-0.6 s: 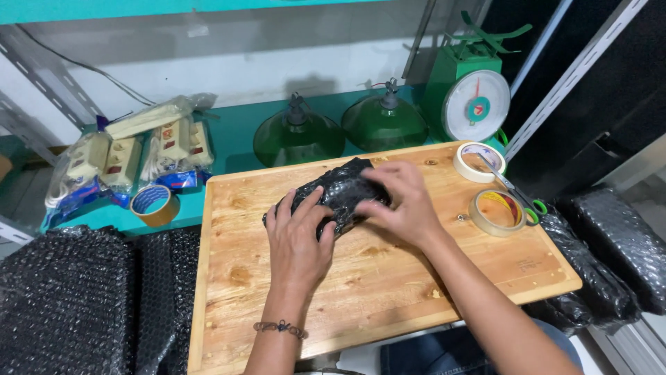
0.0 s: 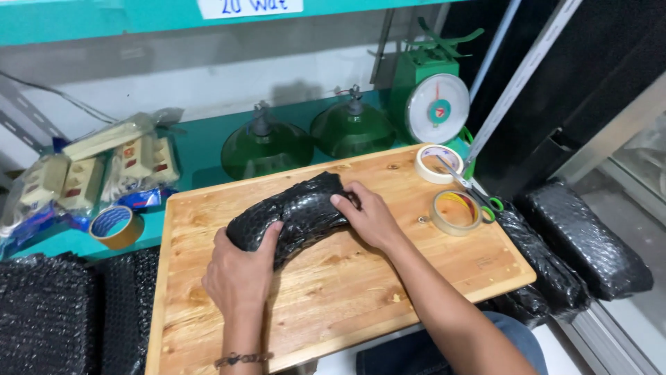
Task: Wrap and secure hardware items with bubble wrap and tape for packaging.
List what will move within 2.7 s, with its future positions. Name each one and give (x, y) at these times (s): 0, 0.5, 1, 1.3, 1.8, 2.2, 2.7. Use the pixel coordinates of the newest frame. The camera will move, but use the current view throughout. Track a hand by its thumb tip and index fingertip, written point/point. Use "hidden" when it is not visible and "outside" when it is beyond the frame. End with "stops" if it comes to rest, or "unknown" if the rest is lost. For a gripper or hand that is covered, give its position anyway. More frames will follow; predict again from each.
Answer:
black bubble-wrapped package: (289, 216) (296, 221) (463, 282) (575, 259) (624, 225) stops
left hand: (276, 221)/(226, 231) (286, 249)/(237, 230) (401, 298)/(369, 237) (526, 250)/(491, 221) (586, 200)/(556, 171) (572, 197)/(547, 170) (578, 211)/(561, 179)
right hand: (335, 196)/(340, 198) (347, 228)/(347, 197) (509, 336)/(556, 302) (619, 342)/outside (641, 289)/outside (614, 283)/(639, 284) (626, 284)/(647, 278)

